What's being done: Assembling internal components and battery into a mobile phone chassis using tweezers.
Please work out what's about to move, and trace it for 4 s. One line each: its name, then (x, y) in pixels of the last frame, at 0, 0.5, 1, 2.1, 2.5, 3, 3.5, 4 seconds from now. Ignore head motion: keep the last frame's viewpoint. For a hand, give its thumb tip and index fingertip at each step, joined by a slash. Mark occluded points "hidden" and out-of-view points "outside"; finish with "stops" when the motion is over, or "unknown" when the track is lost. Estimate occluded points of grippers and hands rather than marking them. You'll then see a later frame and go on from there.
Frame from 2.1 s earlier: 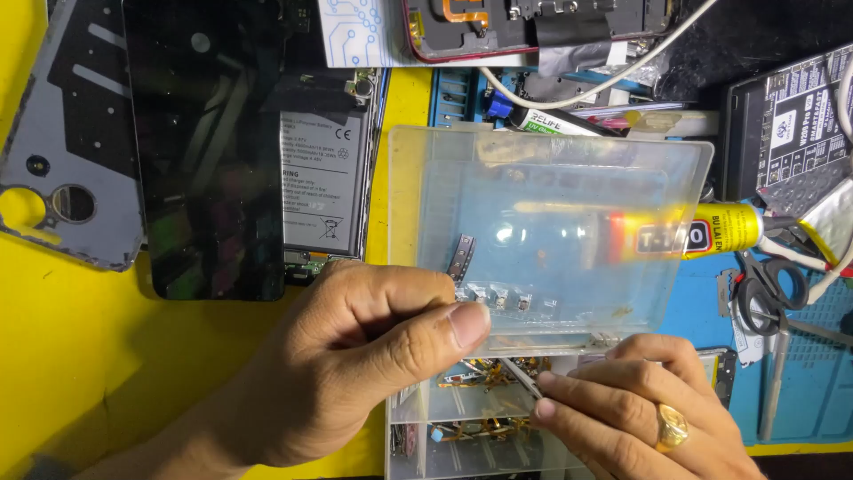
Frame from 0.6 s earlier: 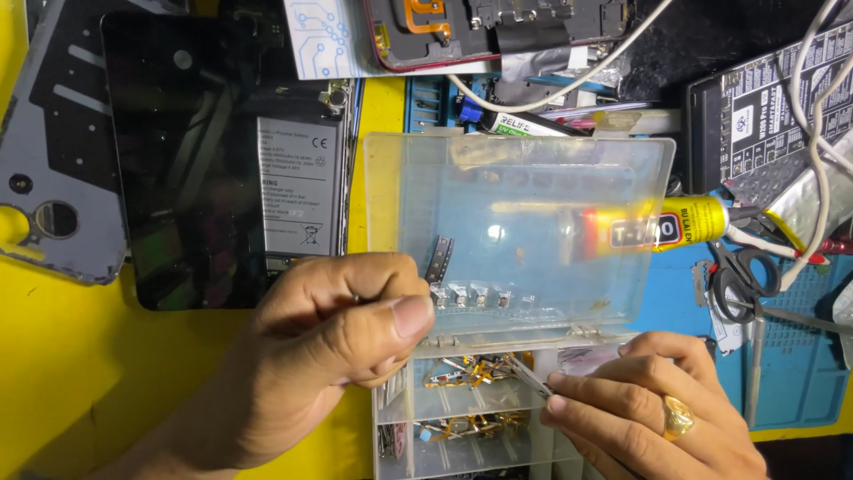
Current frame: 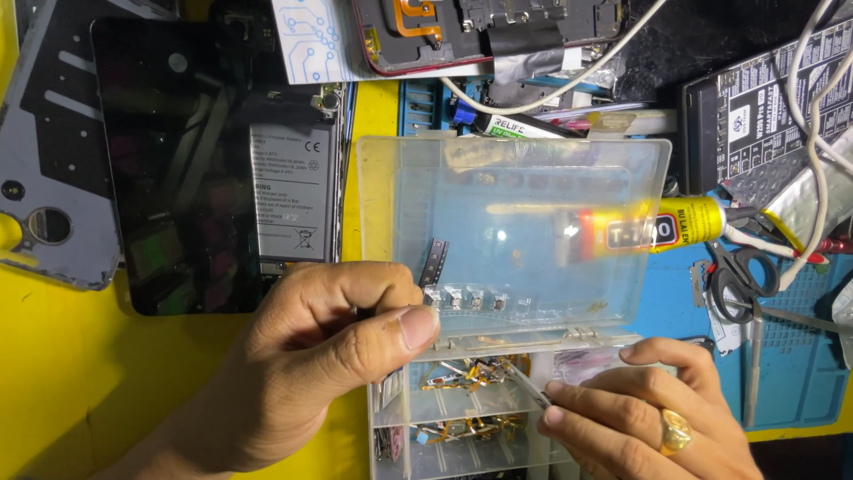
metal tweezers: (540, 397) (549, 400) (619, 418) (625, 464) (589, 465) (652, 463) (742, 449) (546, 468)
bunch of small orange flex cables: (363, 313) (370, 330) hidden (433, 403) (431, 403) (387, 374) (349, 371) (415, 418)
left hand: (424, 320)/(368, 371) (442, 337)/(347, 369) (477, 379)/(453, 390) (439, 405)/(425, 411) (437, 410)/(416, 411) (410, 410)/(384, 418) (388, 311)/(458, 371) (414, 313)/(529, 349)
right hand: (549, 419)/(541, 404) (546, 414)/(554, 409) (599, 423)/(618, 416) (570, 446)/(592, 449) (525, 446)/(537, 441) (625, 471)/(651, 457) (687, 431)/(721, 430) (538, 473)/outside

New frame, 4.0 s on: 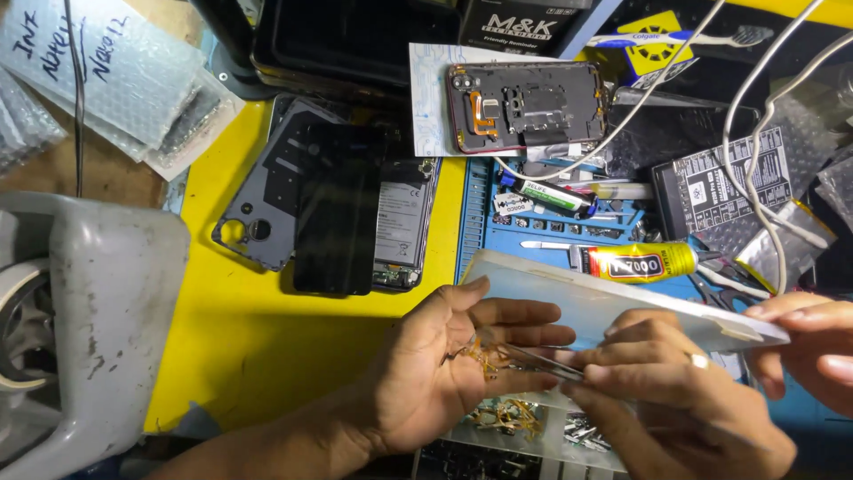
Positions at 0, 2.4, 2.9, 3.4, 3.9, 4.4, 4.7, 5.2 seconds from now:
metal tweezers: (566, 371) (695, 301) (722, 297) (761, 314) (595, 415) (554, 380) (641, 390) (647, 386)
clear plastic compartment box with hinged lid: (560, 407) (541, 358) (537, 348) stops
bunch of small orange flex cables: (480, 356) hidden hidden (458, 289) (433, 255) (437, 258) (465, 318) (472, 346)
right hand: (562, 380)/(590, 376) (642, 291)/(663, 257) (645, 281)/(673, 227) (821, 319)/(758, 282) (561, 423)/(554, 394) (546, 387)/(547, 382) (612, 396)/(613, 374) (606, 384)/(612, 371)

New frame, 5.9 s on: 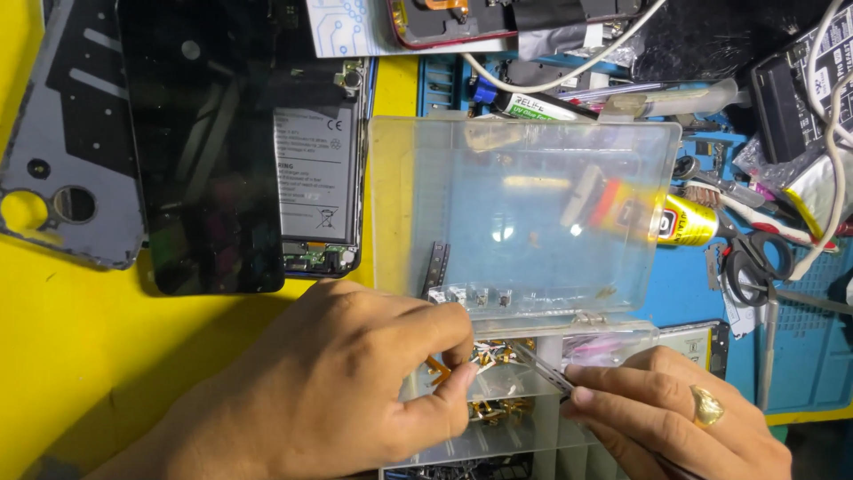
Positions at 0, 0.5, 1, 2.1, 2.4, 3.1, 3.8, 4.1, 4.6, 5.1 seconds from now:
metal tweezers: (573, 391) (584, 379) (619, 403) (569, 389) (590, 390) (547, 385) (554, 388) (548, 402) (557, 388) (565, 399)
bunch of small orange flex cables: (439, 371) (363, 341) hidden (353, 250) (352, 251) (339, 248) (340, 249) (340, 250) (343, 252) (352, 253)
left hand: (459, 369)/(439, 373) (397, 295)/(388, 322) (389, 270)/(390, 325) (409, 272)/(395, 322) (414, 271)/(396, 319) (413, 264)/(392, 313) (414, 266)/(394, 316) (414, 267)/(396, 317) (416, 270)/(393, 317) (417, 270)/(401, 319)
right hand: (568, 407)/(567, 390) (601, 418)/(589, 385) (640, 462)/(639, 407) (591, 427)/(583, 386) (619, 444)/(613, 392) (568, 430)/(555, 385) (565, 432)/(569, 386) (574, 441)/(558, 412) (557, 422)/(567, 381) (565, 433)/(582, 395)

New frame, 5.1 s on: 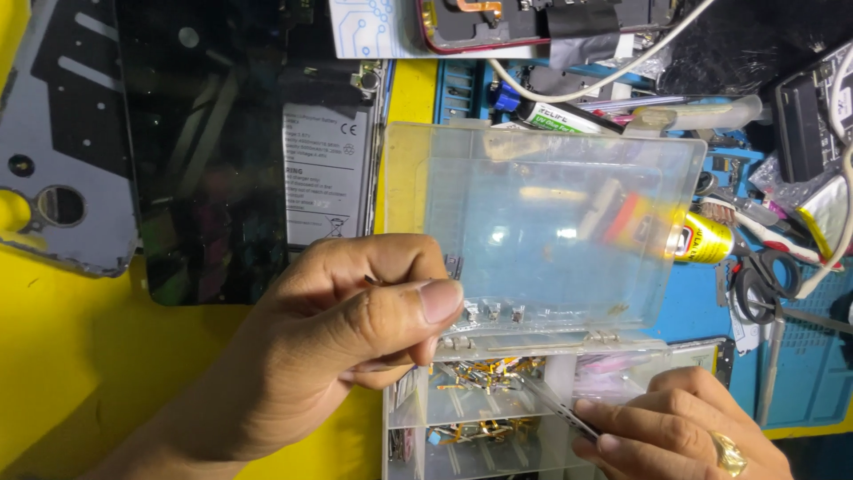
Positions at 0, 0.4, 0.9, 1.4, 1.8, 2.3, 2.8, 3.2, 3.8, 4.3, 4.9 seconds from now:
metal tweezers: (576, 421) (583, 403) (601, 415) (684, 431) outside outside (566, 479) (586, 473) (591, 476) outside (781, 479)
bunch of small orange flex cables: (373, 281) (389, 306) (409, 339) (452, 386) (477, 414) (500, 440) stops
left hand: (441, 299)/(420, 348) (439, 300)/(418, 357) (494, 367)/(434, 413) (535, 403)/(535, 422) (553, 478)/(521, 461) outside/(472, 470) outside/(461, 470) outside/(456, 474) outside/(447, 472) (482, 462)/outside (537, 472)/outside
right hand: (573, 456)/(595, 420) (596, 443)/(592, 396) (611, 444)/(618, 409) (697, 422)/(706, 429) outside outside outside outside/(603, 479) outside outside/(630, 474) outside

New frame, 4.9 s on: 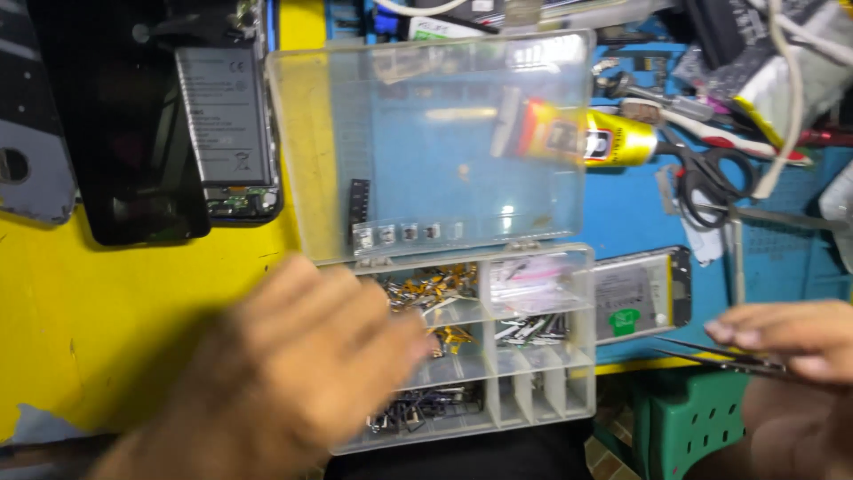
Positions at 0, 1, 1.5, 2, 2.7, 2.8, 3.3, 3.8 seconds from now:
metal tweezers: (740, 361) hidden hidden (762, 332) (702, 355) (688, 356) (657, 359) hidden
clear plastic compartment box with hinged lid: (446, 257) (446, 257) (446, 257) (446, 257) (446, 257) (446, 257) (458, 245) (490, 338)
clear tape strip of small metal connectors: (409, 233) (402, 188) (379, 166) (445, 299) (457, 282) (458, 282) (432, 289) hidden
left hand: (435, 334)/(398, 348) (362, 219)/(383, 188) (358, 199)/(380, 157) (436, 311)/(440, 272) (483, 312)/(459, 311) (477, 303)/(452, 305) (408, 97)/(378, 46) outside/(452, 460)
right hand: (822, 455)/(803, 358) (706, 282)/(696, 289) (718, 288)/(706, 292) (716, 300)/(703, 295) (658, 327)/(670, 312) (653, 324)/(662, 312) (636, 306)/(643, 307) (647, 325)/(652, 322)

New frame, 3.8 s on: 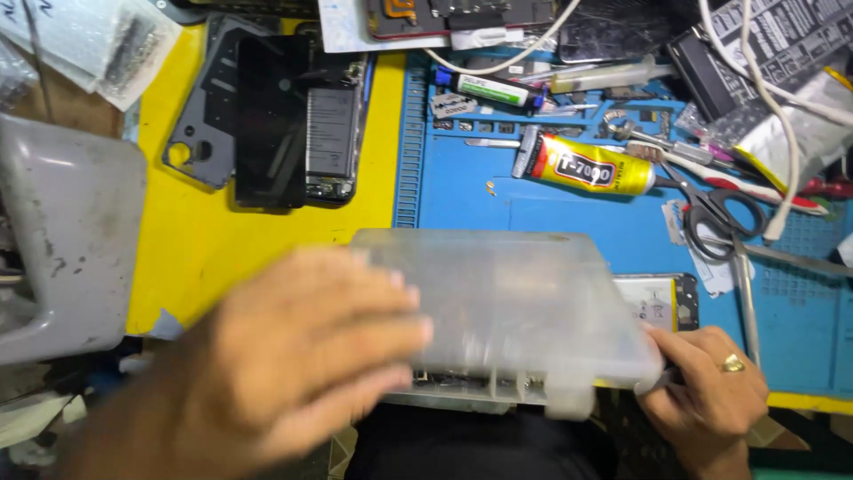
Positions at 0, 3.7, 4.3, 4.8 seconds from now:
metal tweezers: hidden (608, 273) (606, 269) (535, 218)
open phone chassis with green-stickered battery: (649, 303) (610, 317) (610, 324) (519, 276)
left hand: (414, 369)/(426, 328) outside (501, 208)/(501, 203) (492, 157)/(500, 152)
right hand: (643, 335)/(651, 337) (622, 358)/(622, 273) (604, 317)/(631, 301) (528, 244)/(538, 232)

